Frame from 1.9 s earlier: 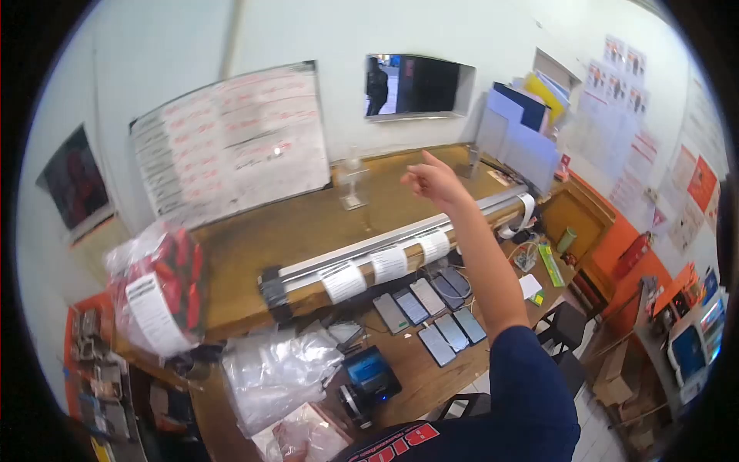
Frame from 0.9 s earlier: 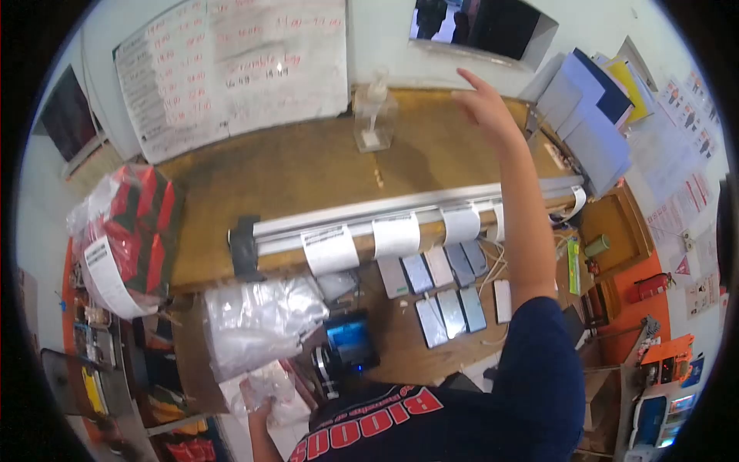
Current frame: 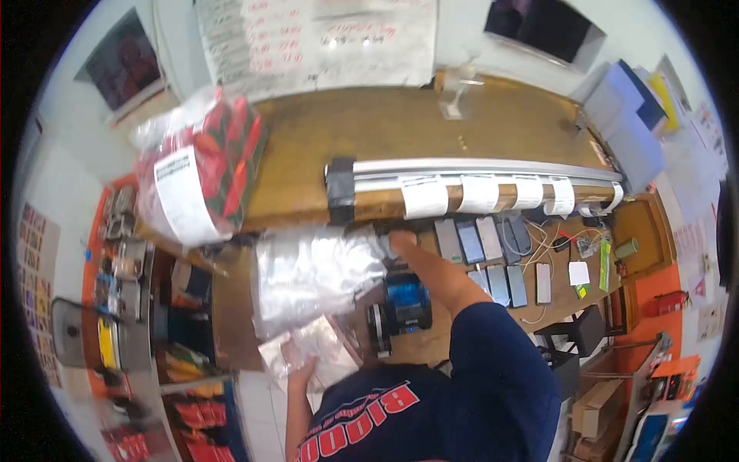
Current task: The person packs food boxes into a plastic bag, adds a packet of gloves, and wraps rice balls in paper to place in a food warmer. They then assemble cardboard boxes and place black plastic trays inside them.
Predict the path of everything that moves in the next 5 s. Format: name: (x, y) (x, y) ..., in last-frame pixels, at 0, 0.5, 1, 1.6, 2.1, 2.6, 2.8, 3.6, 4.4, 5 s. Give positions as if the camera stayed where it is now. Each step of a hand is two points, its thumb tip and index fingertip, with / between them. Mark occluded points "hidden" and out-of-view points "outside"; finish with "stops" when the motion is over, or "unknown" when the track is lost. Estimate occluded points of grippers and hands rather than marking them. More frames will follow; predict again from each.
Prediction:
thin bag tie: hidden (397, 229) (388, 233) (299, 343) (289, 356) (291, 353) (293, 352) hidden (293, 354) (292, 353)
left hand: (313, 355)/(293, 338) (308, 355)/(303, 349) (311, 360)/(298, 346) (298, 358)/(293, 347) (287, 370)/(282, 359) (288, 365)/(286, 358) (287, 363)/(288, 360) (295, 365)/(299, 362) (290, 362)/(290, 359) (291, 362)/(290, 358)
right hand: (394, 242)/(394, 241) (414, 229)/(411, 224) (388, 240)/(384, 238) (296, 351)/(290, 348) (296, 361)/(292, 345) (294, 348)/(293, 336) (294, 349)/(293, 337) (298, 342)/(299, 336) (297, 353)/(291, 339) (297, 354)/(292, 340)

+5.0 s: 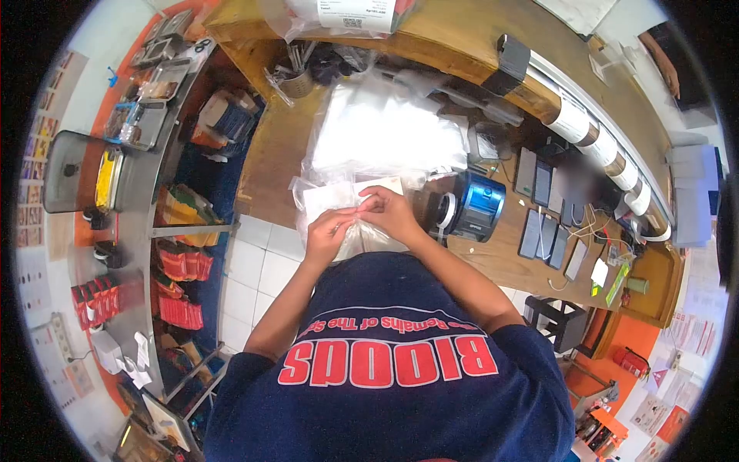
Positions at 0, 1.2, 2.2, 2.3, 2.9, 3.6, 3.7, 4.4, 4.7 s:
white order receipt: (639, 198) (639, 198) (614, 218) (592, 225) (419, 280) (422, 277) (424, 277) (346, 255) (345, 254)
piece of clear tape: hidden hidden hidden hidden hidden (429, 296) (432, 295) (362, 237) hidden
left hand: (351, 221)/(354, 217) (355, 228)/(353, 218) (570, 253)/(577, 235) (574, 248)/(578, 228) (426, 274)/(431, 264) (437, 260)/(432, 265) (436, 257)/(430, 262) (325, 254)/(316, 248) (310, 251)/(301, 246)
right hand: (362, 214)/(362, 196) (389, 211)/(387, 200) (618, 237)/(622, 230) (598, 242)/(602, 233) (447, 242)/(443, 241) (428, 302)/(427, 304) (430, 299)/(430, 301) (364, 246)/(375, 241) (381, 232)/(391, 222)

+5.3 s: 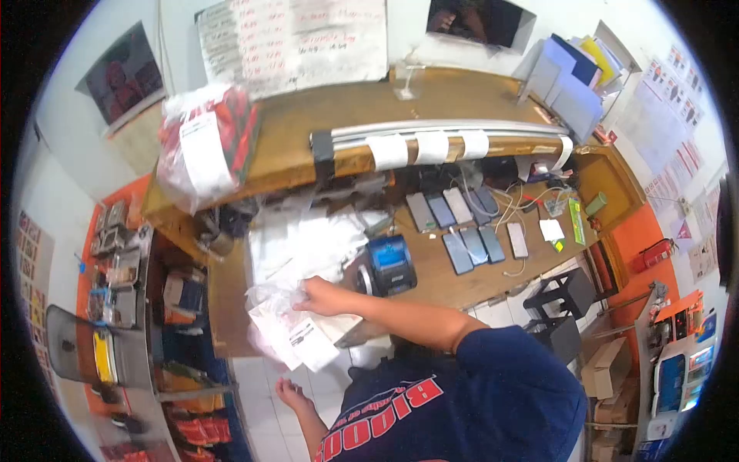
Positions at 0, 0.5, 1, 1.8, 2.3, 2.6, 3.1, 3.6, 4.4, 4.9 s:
clear plastic bag of food boxes: (303, 323) (499, 80) (487, 65) (477, 100) hidden hidden hidden hidden hidden hidden
white order receipt: (312, 343) (501, 92) (480, 68) hidden hidden hidden hidden hidden hidden hidden
left hand: (286, 380)/(280, 377) (297, 358)/(289, 356) (321, 362)/(313, 362) (322, 437)/(314, 436) outside outside outside outside outside unknown
right hand: (296, 308)/(295, 296) (510, 41)/(507, 36) (491, 39)/(494, 36) (323, 284)/(319, 273) outside/(223, 455) outside outside outside outside unknown

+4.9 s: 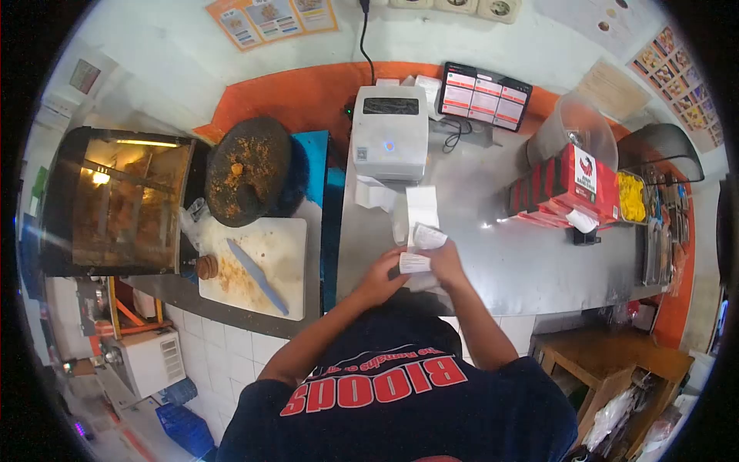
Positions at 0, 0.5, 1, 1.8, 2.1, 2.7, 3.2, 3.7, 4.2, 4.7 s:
short strip of white labels: (423, 210) (382, 46) (425, 60) hidden hidden hidden hidden hidden hidden hidden
long strip of white labels: (418, 251) (398, 48) (437, 93) hidden hidden hidden hidden hidden hidden hidden
red rice mold: hidden hidden hidden hidden hidden (101, 260) (101, 260) (101, 260) (100, 260) (99, 239)
left hand: (405, 275)/(409, 260) (309, 280)/(311, 273) (290, 293)/(291, 287) (199, 348)/(199, 343) (179, 387)/(178, 383) (102, 339)/(102, 337) (87, 343)/(86, 341) (96, 291)/(98, 289) (100, 276)/(102, 277) (96, 274)/(97, 275)
right hand: (414, 251)/(416, 232) (404, 58)/(398, 51) (403, 75)/(401, 72) (226, 301)/(225, 299) (185, 335)/(186, 333) (139, 307)/(141, 303) (97, 303)/(98, 302) (91, 281)/(90, 277) (98, 261)/(95, 254) (96, 243)/(94, 236)

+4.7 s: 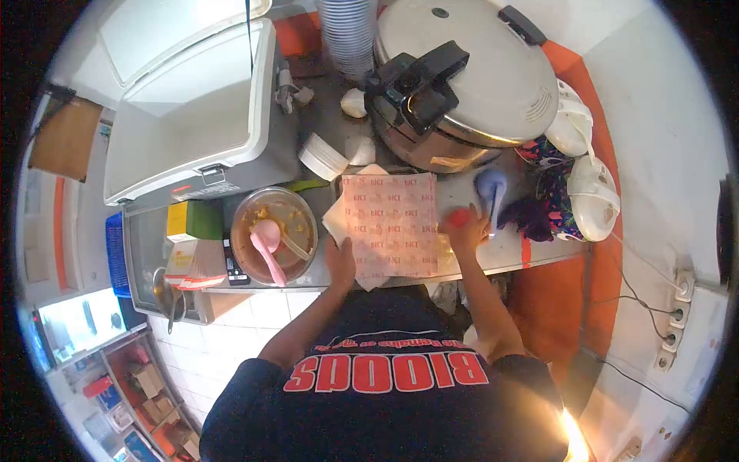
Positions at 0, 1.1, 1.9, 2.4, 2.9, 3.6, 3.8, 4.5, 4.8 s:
red rice mold: (458, 219) hidden hidden (473, 229) stops
paper-wrapped rice ball: (360, 150) (360, 150) (350, 151) (358, 152) (340, 95) (338, 103) (340, 99) (381, 296) (426, 433)
paper-wrapped rice ball: (354, 103) (354, 103) (354, 103) (354, 103) (345, 108) (332, 116) (330, 112) (359, 290) (417, 425)
bunch of paper-wrapped rice balls: hidden hidden (207, 91) (277, 96) (276, 105) (272, 111) (252, 106) (230, 252) (392, 378)
left hand: (348, 241)/(341, 234) (352, 208)/(346, 197) (167, 183)/(162, 175) (273, 98)/(270, 96) (277, 108)/(269, 99) (271, 116)/(271, 104) (248, 103)/(256, 94) (230, 276)/(235, 237) (392, 400)/(404, 386)
right hand: (450, 220)/(470, 208) (465, 220)/(469, 215) (346, 167)/(342, 135) (345, 162)/(360, 135) (328, 104)/(348, 82) (327, 113)/(335, 99) (328, 106)/(344, 98) (354, 305)/(378, 277) (411, 429)/(429, 424)

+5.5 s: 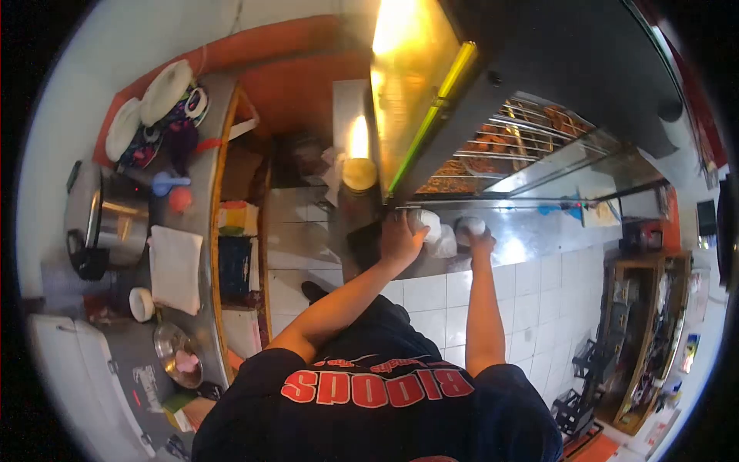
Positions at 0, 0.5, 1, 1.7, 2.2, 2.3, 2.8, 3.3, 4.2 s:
paper-wrapped rice ball: (464, 237) (456, 238) (445, 239) stops
stack of black plastic trays: hidden hidden hidden hidden hidden hidden (172, 436) (430, 437) (590, 319)
left hand: (425, 230)/(406, 210) (262, 284)/(257, 274) (217, 379)/(216, 374) unknown
right hand: (465, 231)/(485, 228) (352, 267)/(353, 245) (350, 265)/(356, 243) (229, 343)/(234, 330) (200, 370)/(199, 357) (180, 375)/(178, 359) (215, 454)/(203, 415) (408, 442)/(441, 405) (586, 326)/(590, 307)

